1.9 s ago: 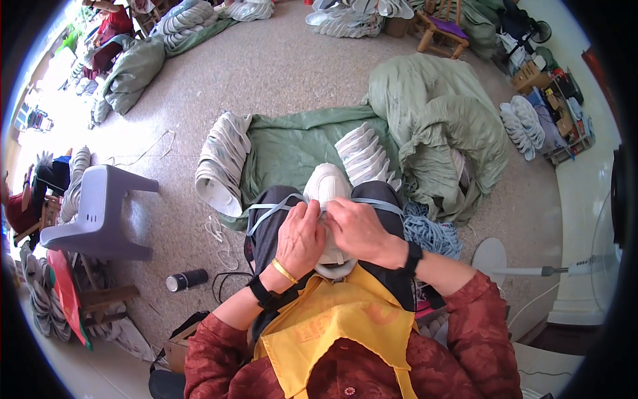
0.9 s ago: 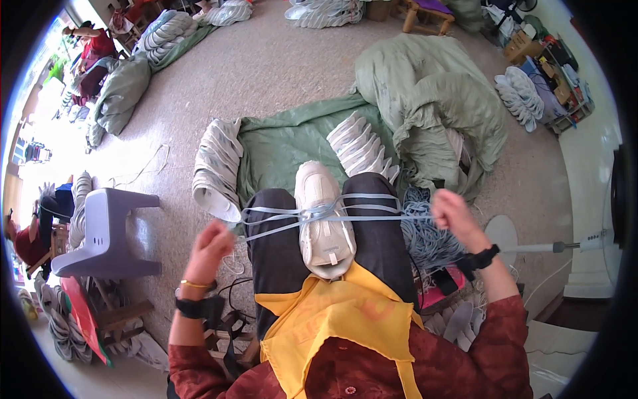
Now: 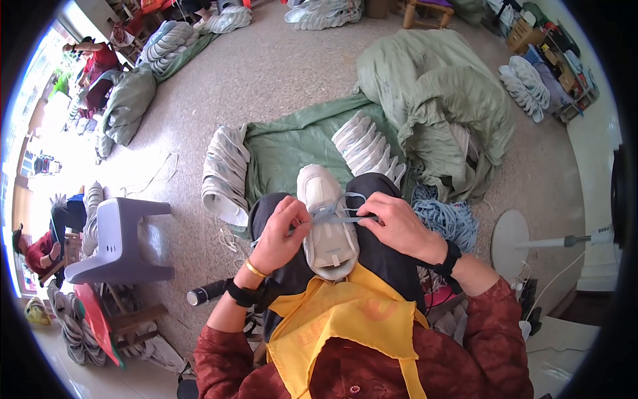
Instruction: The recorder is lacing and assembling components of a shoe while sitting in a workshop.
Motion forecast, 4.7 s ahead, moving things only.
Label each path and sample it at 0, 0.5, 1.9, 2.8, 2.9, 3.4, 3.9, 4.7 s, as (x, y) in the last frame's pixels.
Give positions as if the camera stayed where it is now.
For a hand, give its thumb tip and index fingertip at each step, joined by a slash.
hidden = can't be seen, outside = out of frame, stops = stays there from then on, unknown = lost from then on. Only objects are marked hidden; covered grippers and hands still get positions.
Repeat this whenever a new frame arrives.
left hand: (306, 228)/(305, 220) (298, 218)/(295, 213) (316, 227)/(308, 219) (318, 221)/(309, 219) (317, 224)/(307, 221) (268, 250)/(258, 245) (241, 271)/(231, 269) (224, 270)/(221, 269)
right hand: (363, 220)/(363, 211) (363, 221)/(370, 217) (409, 227)/(415, 231) (345, 215)/(350, 209) (345, 217)/(349, 209) (344, 219)/(348, 204) (347, 227)/(351, 213) (411, 212)/(409, 209)

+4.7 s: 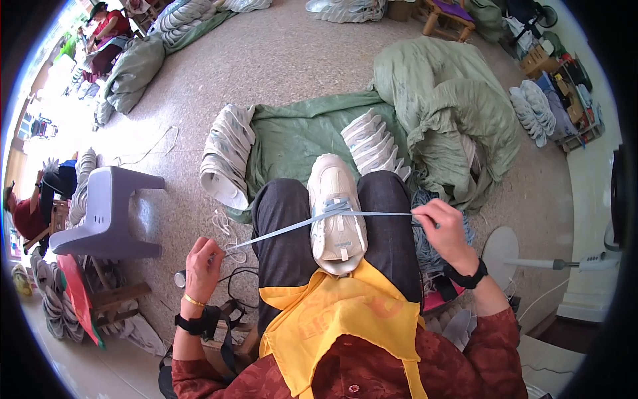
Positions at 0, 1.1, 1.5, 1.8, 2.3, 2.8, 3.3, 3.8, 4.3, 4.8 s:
left hand: (220, 255)/(217, 253) (114, 255)/(112, 259) (103, 220)/(105, 222) (190, 245)/(189, 250) (308, 220)/(300, 222) (318, 215)/(310, 216) (316, 217)/(307, 215) (313, 218)/(304, 216) (312, 215)/(300, 213) (320, 219)/(311, 215)
right hand: (419, 215)/(419, 211) (512, 229)/(511, 227) (489, 205)/(487, 205) (450, 206)/(444, 203) (367, 207)/(372, 207) (368, 203)/(367, 203) (363, 206)/(362, 203) (359, 206)/(359, 204) (356, 207)/(360, 201) (360, 218)/(356, 206)

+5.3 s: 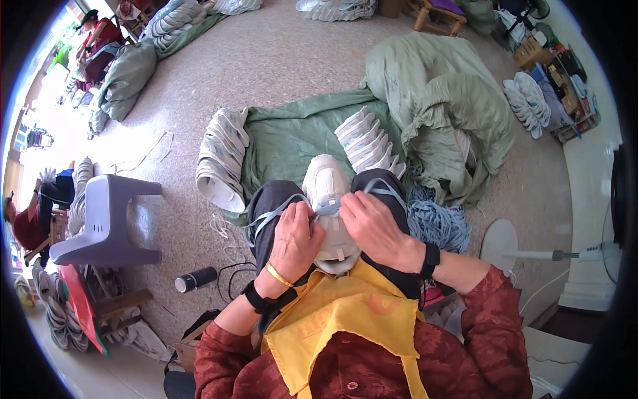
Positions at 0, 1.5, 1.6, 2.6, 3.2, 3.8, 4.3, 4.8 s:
left hand: (316, 226)/(310, 215) (233, 227)/(231, 236) (220, 229)/(218, 239) (301, 239)/(296, 230) (305, 254)/(296, 255) (310, 253)/(303, 251) (304, 255)/(296, 254) (275, 272)/(264, 270)
right hand: (348, 220)/(347, 215) (431, 203)/(435, 210) (443, 199)/(448, 206) (352, 217)/(354, 206) (347, 214)/(348, 205) (356, 219)/(356, 210) (349, 211)/(353, 210) (353, 202)/(353, 198)

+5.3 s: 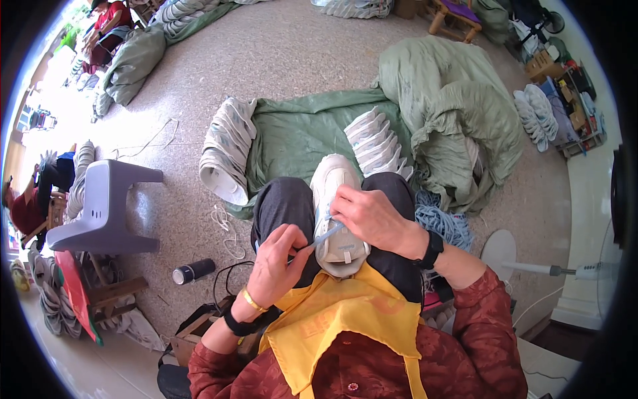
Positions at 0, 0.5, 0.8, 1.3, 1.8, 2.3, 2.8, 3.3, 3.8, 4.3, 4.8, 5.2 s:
light blue shoelace: (328, 229) (335, 213) (340, 213) (343, 215) (344, 215) (342, 216) stops
left hand: (308, 250)/(302, 245) (331, 222)/(328, 219) (330, 226)/(324, 220) (327, 228)/(319, 220) (329, 237)/(317, 235) (305, 238)/(302, 236) (264, 242)/(261, 240) (173, 241)/(171, 242) (136, 245)/(133, 247) (114, 215)/(113, 214) (286, 263)/(279, 263) (305, 235)/(300, 234)
right hand: (337, 218)/(338, 212) (341, 217)/(344, 213) (351, 213)/(357, 209) (367, 225)/(373, 225) (387, 236)/(389, 230) (405, 220)/(403, 213) (459, 214)/(456, 209) (491, 222)/(488, 217) (497, 224)/(493, 222) (484, 193)/(479, 196) (385, 230)/(376, 227) (369, 210)/(364, 206)

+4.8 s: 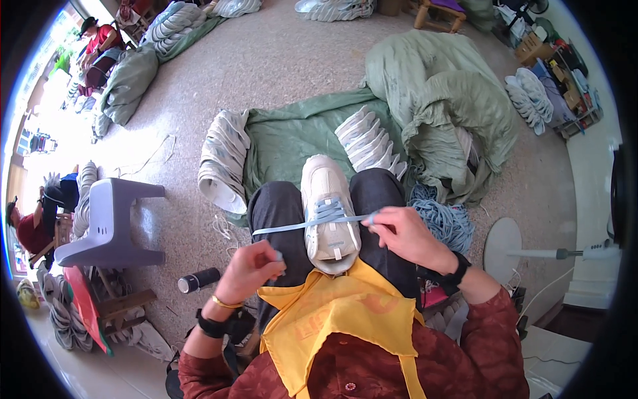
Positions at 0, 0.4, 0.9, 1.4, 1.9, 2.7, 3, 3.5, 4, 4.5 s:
left hand: (281, 264)/(274, 264) (297, 236)/(292, 235) (298, 231)/(294, 233) (305, 223)/(297, 225) (308, 226)/(302, 228) (311, 223)/(301, 221) (311, 225)/(305, 224) (317, 236)/(310, 226) (311, 234)/(310, 223) (339, 239)/(345, 228)
right hand: (375, 226)/(367, 223) (358, 207)/(352, 203) (351, 212)/(349, 208) (351, 213)/(358, 208) (349, 231)/(356, 213) (354, 231)/(350, 222) (348, 224)/(347, 218) (323, 231)/(324, 226) (323, 227)/(328, 225) (349, 242)/(357, 239)

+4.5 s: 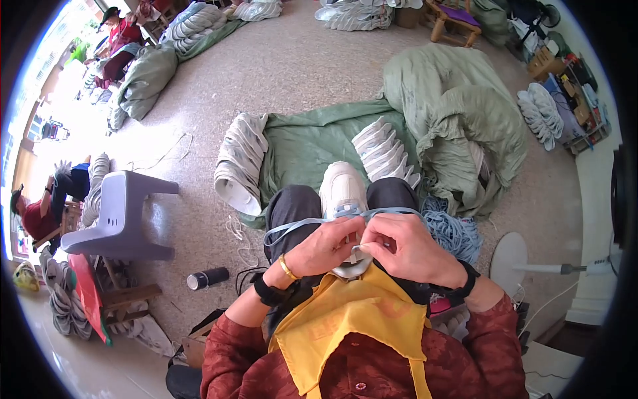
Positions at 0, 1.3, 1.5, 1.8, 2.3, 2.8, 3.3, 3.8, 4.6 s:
left hand: (355, 243)/(361, 232) (317, 229)/(314, 226) (317, 227)/(314, 224) (320, 227)/(319, 225) (329, 223)/(323, 216) (334, 239)/(328, 225) (332, 239)/(324, 236) (332, 244)/(323, 240) (300, 261)/(291, 257)
right hand: (366, 245)/(374, 243) (442, 211)/(441, 219) (445, 211)/(444, 219) (445, 213)/(444, 221) (478, 210)/(478, 218) (489, 208)/(488, 209) (372, 230)/(378, 224) (378, 228)/(378, 228) (370, 227)/(373, 219)

